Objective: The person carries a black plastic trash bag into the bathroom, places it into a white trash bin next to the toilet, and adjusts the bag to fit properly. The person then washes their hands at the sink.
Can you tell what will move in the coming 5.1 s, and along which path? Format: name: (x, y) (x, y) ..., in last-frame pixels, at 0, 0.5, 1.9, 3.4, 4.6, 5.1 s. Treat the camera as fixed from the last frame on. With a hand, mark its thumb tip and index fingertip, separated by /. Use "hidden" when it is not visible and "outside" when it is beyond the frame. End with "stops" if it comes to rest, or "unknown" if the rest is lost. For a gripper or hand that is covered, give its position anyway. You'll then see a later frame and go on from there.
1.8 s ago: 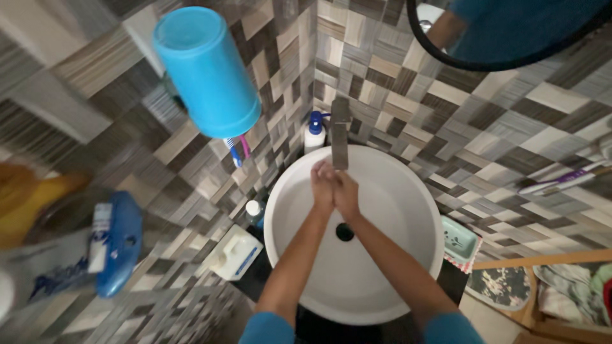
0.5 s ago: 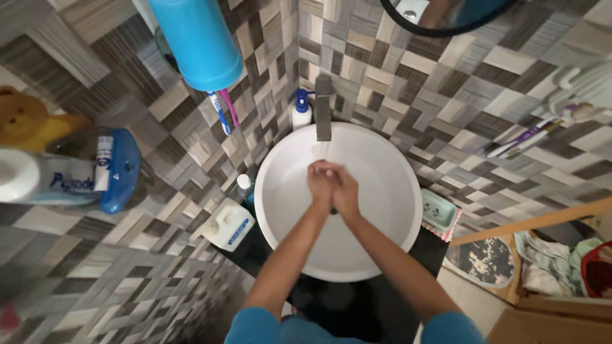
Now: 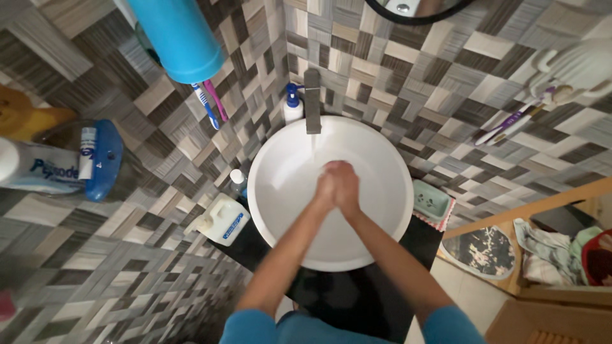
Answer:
white bar of soap: (333, 169) (340, 173) (425, 200) stops
left hand: (337, 170)/(340, 167) (332, 163)/(337, 166) (322, 192)/(325, 193) (321, 165)/(313, 156) (316, 148)/(329, 152) (330, 158)/(331, 153)
right hand: (333, 174)/(328, 170) (342, 168)/(340, 160) (317, 158)/(312, 161) (308, 162)/(305, 156) (318, 145)/(318, 150) (307, 169)/(307, 159)

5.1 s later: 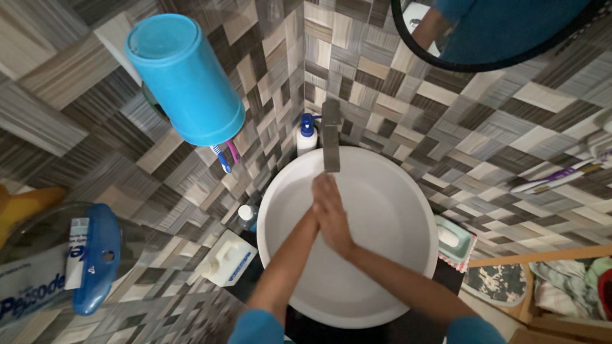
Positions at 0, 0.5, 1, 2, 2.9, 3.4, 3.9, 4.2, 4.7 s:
left hand: (339, 181)/(339, 174) (329, 175)/(328, 172) (332, 184)/(341, 185) (338, 189)/(352, 194) (337, 179)/(337, 184) (333, 189)/(332, 180) (344, 182)/(343, 188) (338, 184)/(332, 185) (350, 224)/(355, 211)
right hand: (320, 199)/(319, 188) (328, 172)/(321, 175) (327, 176)/(322, 176) (319, 166)/(320, 166) (336, 181)/(333, 181) (349, 140)/(340, 129) (349, 191)/(332, 190) (353, 201)/(348, 195) (347, 238)/(335, 226)

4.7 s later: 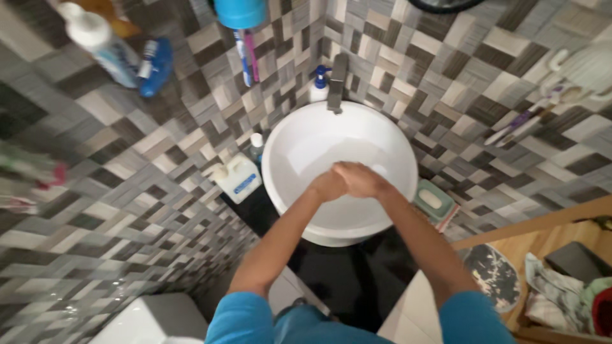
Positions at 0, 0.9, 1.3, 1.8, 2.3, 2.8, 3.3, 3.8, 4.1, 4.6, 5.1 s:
left hand: (345, 188)/(352, 177) (353, 184)/(356, 161) (352, 179)/(354, 150) (323, 252)/(321, 231) outside outside outside outside outside outside outside
right hand: (338, 192)/(329, 178) (355, 175)/(352, 161) (358, 169)/(360, 137) (319, 218)/(309, 194) outside outside outside outside outside outside outside

